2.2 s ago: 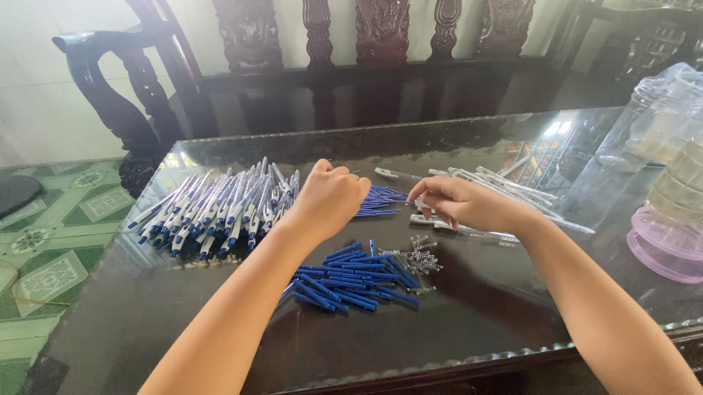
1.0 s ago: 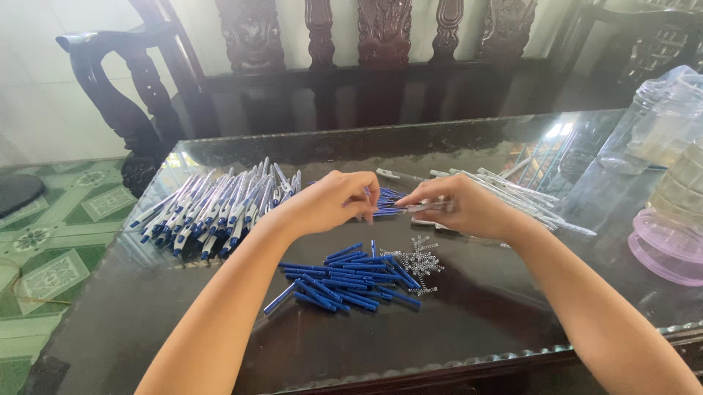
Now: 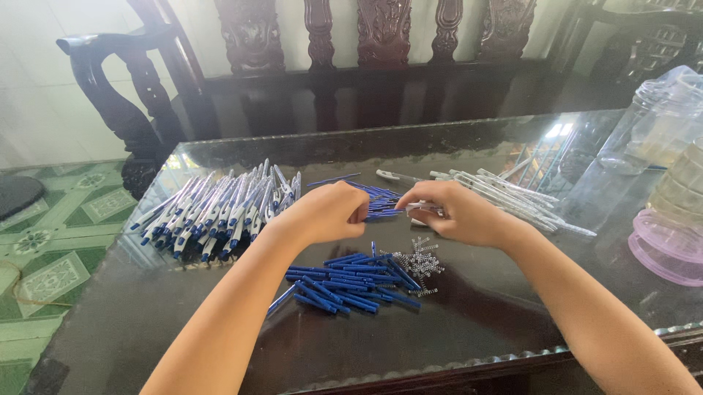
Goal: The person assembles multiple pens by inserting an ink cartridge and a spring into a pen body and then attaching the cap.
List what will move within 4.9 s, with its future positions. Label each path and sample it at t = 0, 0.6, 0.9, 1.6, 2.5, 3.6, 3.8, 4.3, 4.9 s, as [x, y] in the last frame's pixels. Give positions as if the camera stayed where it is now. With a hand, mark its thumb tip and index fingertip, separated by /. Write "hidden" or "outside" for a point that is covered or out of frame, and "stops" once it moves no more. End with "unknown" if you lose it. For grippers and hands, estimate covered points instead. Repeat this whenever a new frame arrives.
white and clear pen body: hidden hidden hidden hidden hidden [468, 230] [463, 229] [452, 217] [442, 219]
blue tubular pen cap: [367, 216] [372, 206] [377, 201] [388, 200] [391, 207] hidden hidden hidden hidden
left hand: [361, 228]/[354, 226] [364, 212]/[362, 206] [365, 207]/[371, 196] [372, 206]/[380, 194] [370, 208]/[368, 213] [203, 191]/[201, 186] [298, 182]/[294, 184] [414, 246]/[409, 243] [404, 227]/[402, 228]
right hand: [410, 214]/[399, 213] [415, 211]/[401, 210] [415, 209]/[402, 207] [421, 215]/[398, 183] [416, 221]/[391, 170] [450, 232]/[448, 215] [451, 233]/[444, 221] [446, 226]/[441, 221] [424, 232]/[416, 231]

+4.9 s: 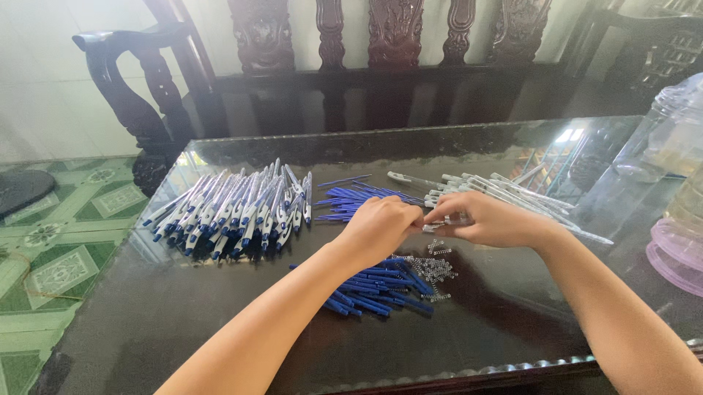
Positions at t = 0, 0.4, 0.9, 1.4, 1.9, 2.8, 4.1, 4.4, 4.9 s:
white and clear pen body: [453, 222] [457, 217] [456, 214] [451, 199] [455, 211] [450, 214] [451, 216] [455, 210] [456, 204]
thin blue ink cartridge: hidden hidden hidden hidden [383, 200] [401, 205] [415, 215] [417, 205] [414, 196]
left hand: [413, 229]/[412, 230] [411, 221]/[406, 224] [414, 219]/[412, 222] [380, 209]/[381, 205] [368, 217]/[372, 218] [363, 203]/[373, 204] [392, 232]/[388, 226] [396, 214]/[388, 200] [373, 205]/[376, 204]
right hand: [435, 235]/[426, 233] [437, 229]/[425, 227] [433, 225]/[421, 218] [442, 199]/[421, 176] [439, 216]/[428, 207] [438, 222]/[425, 215] [440, 225]/[422, 211] [447, 217]/[430, 203] [442, 210]/[428, 195]

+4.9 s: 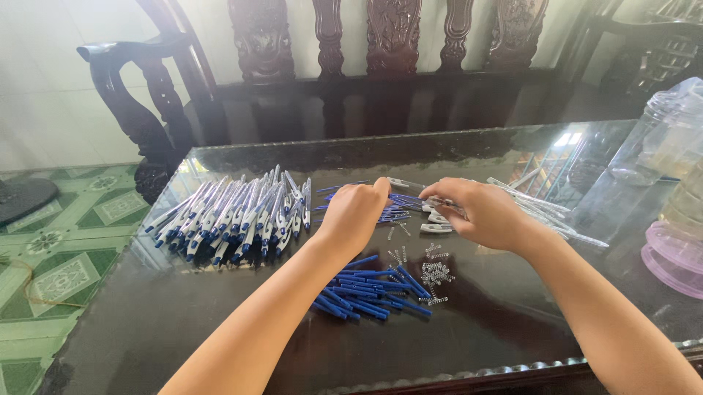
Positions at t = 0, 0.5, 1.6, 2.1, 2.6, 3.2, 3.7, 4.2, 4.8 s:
white and clear pen body: [453, 206] [453, 202] [446, 206] [446, 201] [436, 212] [265, 167] hidden hidden hidden
blue tubular pen cap: [390, 196] [391, 192] [412, 203] [397, 201] [404, 207] hidden hidden hidden hidden
left hand: [371, 208]/[374, 206] [361, 206]/[375, 207] [416, 211]/[419, 184] [383, 213]/[382, 207] [397, 215]/[387, 212] [263, 173]/[252, 183] [256, 183]/[252, 178] [380, 224]/[384, 225] [399, 225]/[402, 213]
right hand: [439, 212]/[425, 198] [443, 208]/[426, 197] [427, 204]/[423, 200] [433, 197]/[428, 196] [423, 206]/[419, 208] [441, 229]/[443, 212] [448, 237]/[443, 230] [446, 244]/[432, 229] [445, 234]/[433, 225]

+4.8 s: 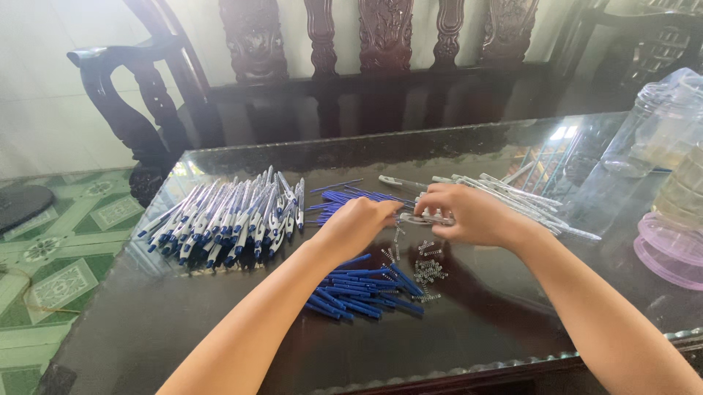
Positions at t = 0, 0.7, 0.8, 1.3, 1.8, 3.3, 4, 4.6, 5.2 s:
white and clear pen body: [431, 221] [431, 217] [430, 217] [432, 204] [431, 213] [423, 225] hidden hidden hidden
thin blue ink cartridge: hidden hidden hidden hidden [366, 203] [371, 220] [381, 224] [380, 210] [382, 207]
blue tubular pen cap: hidden hidden hidden [337, 254] [337, 254] [337, 254] [348, 250] [355, 215] [368, 205]
left hand: [392, 223]/[396, 211] [390, 221]/[395, 215] [393, 223]/[397, 217] [396, 207]/[388, 194] [350, 222]/[353, 218] [365, 235]/[344, 222] [347, 259]/[341, 254] [357, 220]/[353, 212] [363, 213]/[367, 208]
right hand: [438, 231]/[426, 221] [437, 225]/[425, 217] [436, 225]/[422, 216] [428, 218]/[420, 203] [437, 220]/[421, 210] [404, 227]/[384, 214] [412, 226]/[396, 227] [417, 216]/[395, 210] [418, 217]/[399, 210]

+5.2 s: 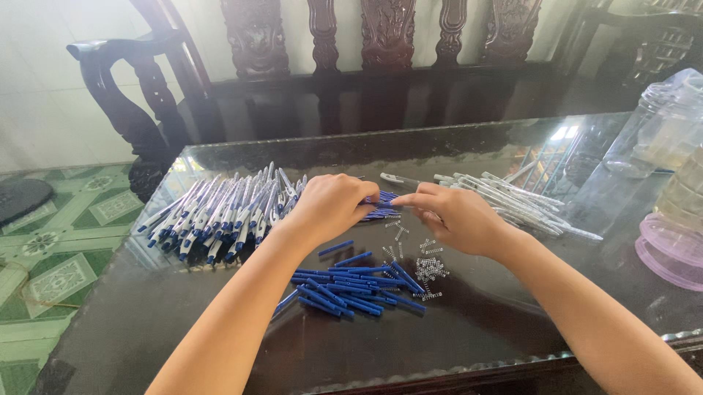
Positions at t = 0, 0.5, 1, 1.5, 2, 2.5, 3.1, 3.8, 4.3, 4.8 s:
white and clear pen body: hidden [430, 201] [427, 199] [423, 204] [427, 204] [424, 204] [213, 169] hidden hidden hidden
white and clear pen body: hidden hidden hidden hidden hidden hidden [450, 219] [449, 220] [449, 233] [440, 210]
blue tubular pen cap: [371, 202] [384, 196] [386, 194] [388, 199] [393, 200] [386, 205] hidden hidden hidden hidden
small metal spring: hidden hidden hidden hidden hidden hidden hidden hidden [392, 235] [396, 215]
left hand: [366, 209]/[369, 205] [360, 204]/[374, 195] [367, 196]/[368, 193] [381, 201]/[371, 199] [394, 203]/[380, 204] [407, 218]/[394, 202] [197, 189]/[195, 190] [356, 216]/[353, 213] [383, 231]/[386, 226] [389, 221]/[391, 215]
right hand: [421, 214]/[402, 207] [418, 203]/[411, 195] [414, 201]/[405, 183] [415, 212]/[404, 170] [418, 208]/[407, 172] [418, 211]/[407, 162] [440, 221]/[445, 201] [442, 217]/[445, 215] [432, 246]/[432, 233] [425, 201]/[412, 208]

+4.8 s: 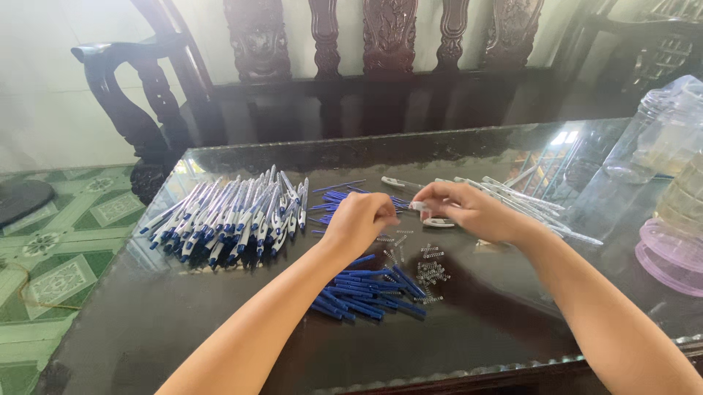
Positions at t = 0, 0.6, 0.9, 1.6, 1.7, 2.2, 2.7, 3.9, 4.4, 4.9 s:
thin blue ink cartridge: hidden hidden hidden hidden [364, 203] [389, 207] hidden [386, 219] stops
small metal spring: [398, 217] [412, 206] hidden hidden hidden hidden hidden hidden hidden hidden
left hand: [391, 223]/[393, 217] [405, 208]/[409, 202] [389, 195]/[406, 173] [356, 227]/[349, 224] [352, 226]/[346, 222] [351, 210]/[361, 209] [391, 225]/[394, 207] [348, 227]/[347, 224] [348, 226]/[342, 224] [354, 225]/[345, 223]
right hand: [426, 204]/[414, 210] [425, 204]/[413, 218] [429, 182]/[425, 204] [417, 209]/[420, 223] [416, 211]/[419, 227] [422, 212]/[409, 213] [408, 222]/[393, 220] [417, 219]/[401, 223] stops

